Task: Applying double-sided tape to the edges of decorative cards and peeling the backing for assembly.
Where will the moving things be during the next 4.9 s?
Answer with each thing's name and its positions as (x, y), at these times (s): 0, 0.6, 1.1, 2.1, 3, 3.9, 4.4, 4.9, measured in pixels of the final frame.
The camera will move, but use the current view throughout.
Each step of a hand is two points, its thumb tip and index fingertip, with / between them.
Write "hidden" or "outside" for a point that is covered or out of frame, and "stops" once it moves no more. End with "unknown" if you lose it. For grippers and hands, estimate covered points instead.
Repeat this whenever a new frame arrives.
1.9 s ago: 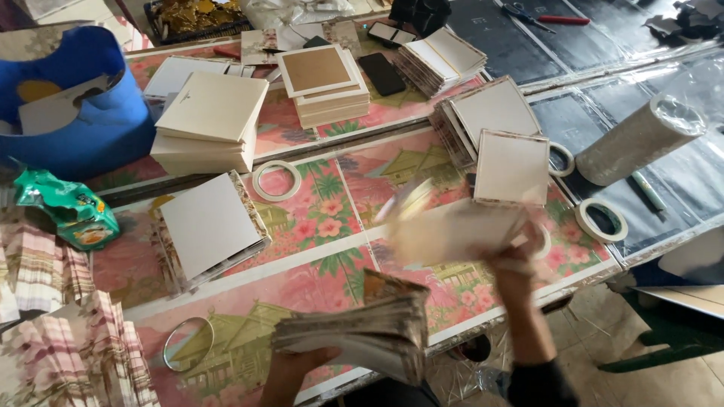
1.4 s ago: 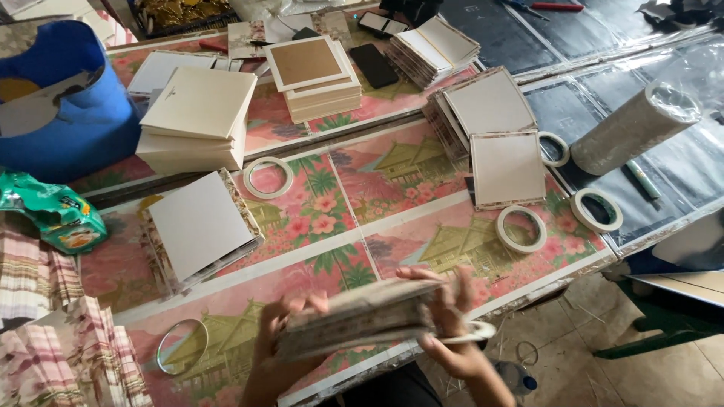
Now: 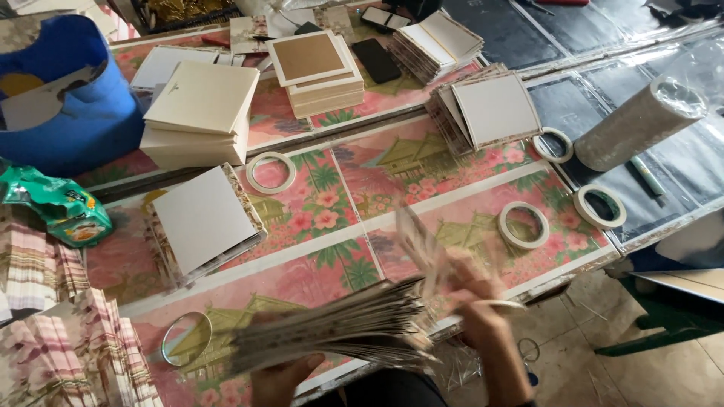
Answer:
bundle of floral-edged cards: (334, 328) (355, 322) (432, 205) (485, 93) (487, 87) (477, 106) stops
white tape roll: (524, 225) (524, 225) (524, 225) (524, 225) (524, 225) (516, 99) (483, 85) (469, 106)
thin double-sided tape roll: (498, 306) (442, 340) (530, 252) (528, 124) (520, 120) (536, 160) (522, 135) (469, 315)
white floral-edged card: (205, 219) (205, 219) (205, 219) (205, 219) (205, 219) (205, 219) (205, 219) (292, 281)
left hand: (320, 355)/(292, 331) (345, 352)/(325, 315) (426, 206)/(408, 194) (470, 102)/(437, 91) (299, 294)/(300, 289) (292, 308)/(298, 302) (239, 270)/(216, 247) (302, 324)/(289, 294)
right hand: (435, 292)/(431, 275) (380, 354)/(423, 275) (537, 212)/(506, 195) (500, 100)/(512, 61) (495, 99)/(506, 59) (529, 114)/(522, 93) (465, 114)/(491, 82) (424, 266)/(421, 263)

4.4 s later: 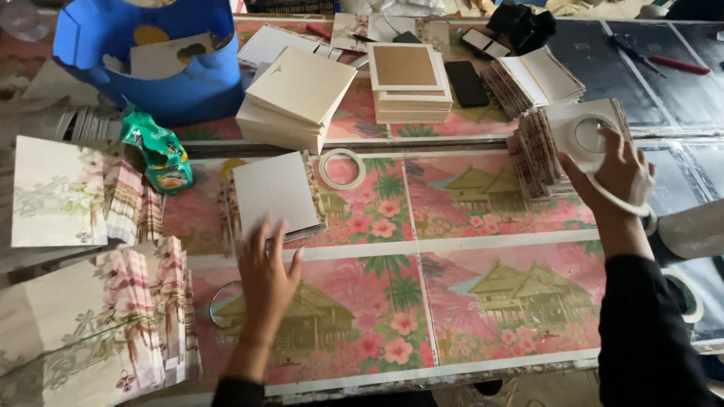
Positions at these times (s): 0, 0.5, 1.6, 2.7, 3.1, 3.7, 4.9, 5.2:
white tape roll: (590, 136) (582, 153) stops
thin double-sided tape roll: (619, 197) (525, 368) outside (475, 381) (463, 381) outside (443, 395) (500, 357)
white floral-edged card: (276, 196) (342, 275) (366, 316) (364, 318) (365, 317) (396, 313) stops
left hand: (299, 253)/(286, 226) (343, 321)/(340, 289) (325, 369)/(328, 357) (331, 377)/(325, 361) (332, 377)/(325, 361) (373, 357)/(363, 341) (381, 374)/(362, 343) (378, 379)/(363, 345)
right hand: (561, 160)/(598, 135) (486, 304)/(483, 299) (336, 380)/(336, 380) (422, 362)/(429, 358) (418, 354)/(427, 358) (379, 379)/(385, 381) (396, 366)/(397, 361) (451, 338)/(455, 339)

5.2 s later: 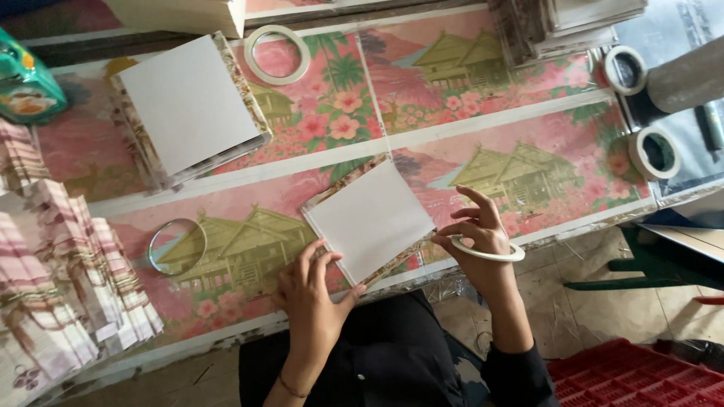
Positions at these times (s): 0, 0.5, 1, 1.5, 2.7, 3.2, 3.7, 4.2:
thin double-sided tape roll: (488, 249) (476, 253) (393, 305) (414, 317) (474, 238) (433, 290) (411, 315) (415, 289)
left hand: (362, 292)/(339, 263) (359, 288)/(337, 261) (350, 274)/(337, 263) (346, 287)/(332, 267) (353, 289)/(333, 272) (309, 244)/(285, 229) (349, 279)/(340, 268) (358, 281)/(340, 268)
right hand: (433, 239)/(439, 238) (432, 236)/(437, 235) (352, 288)/(359, 283) (368, 293)/(369, 288) (426, 227)/(432, 228) (391, 281)/(393, 281) (360, 303)/(357, 276) (368, 270)/(373, 268)

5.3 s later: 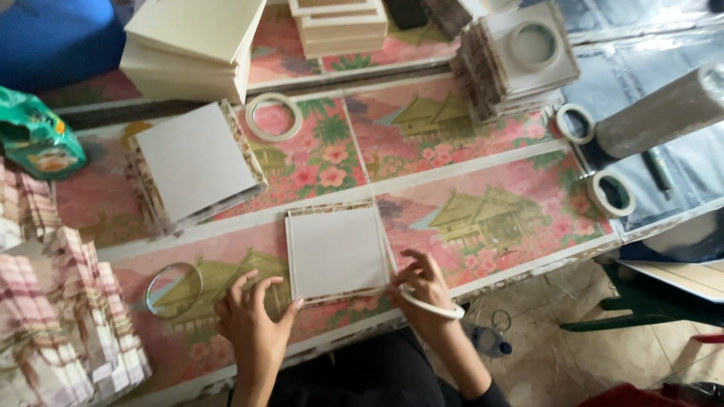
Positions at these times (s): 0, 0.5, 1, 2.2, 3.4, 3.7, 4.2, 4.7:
thin double-sided tape roll: (431, 304) (439, 307) (464, 352) (469, 313) (368, 339) (437, 301) (431, 307) (370, 350)
white floral-edged card: (337, 251) (335, 251) (336, 253) (422, 162) stops
white floral-edged card: (196, 162) (196, 162) (196, 162) (196, 162) (333, 264) (328, 267) (331, 267) (344, 264)
left hand: (304, 305)/(285, 286) (377, 290)/(369, 266) (384, 290)/(364, 254) (328, 284)/(323, 262) (306, 331)/(297, 325) (305, 333)/(295, 328) (305, 328)/(294, 325) (324, 311)/(316, 301)
right hand: (390, 285)/(395, 283) (397, 287)/(400, 284) (419, 313)/(421, 309) (428, 275)/(422, 267) (322, 325)/(320, 320) (389, 290)/(394, 288) (391, 289)/(398, 289) (328, 336)/(331, 321)

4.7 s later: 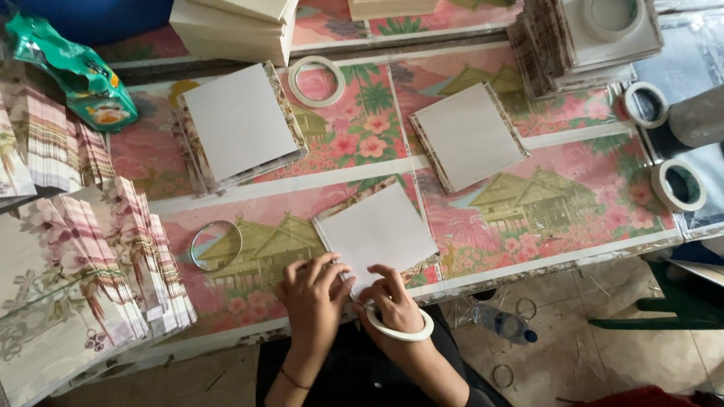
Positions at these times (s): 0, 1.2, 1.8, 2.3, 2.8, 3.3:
thin double-sided tape roll: (399, 322) (474, 279) (468, 284) (405, 318) (423, 305) (443, 290)
left hand: (356, 280)/(348, 270) (357, 302)/(347, 277) (344, 282)/(331, 257) (359, 282)/(354, 277) (361, 294)/(355, 276) (366, 298)/(354, 284)
right hand: (359, 305)/(363, 291) (421, 269)/(425, 264) (429, 271)/(431, 271) (367, 298)/(365, 285) (381, 287)/(385, 285) (392, 281)/(396, 271)

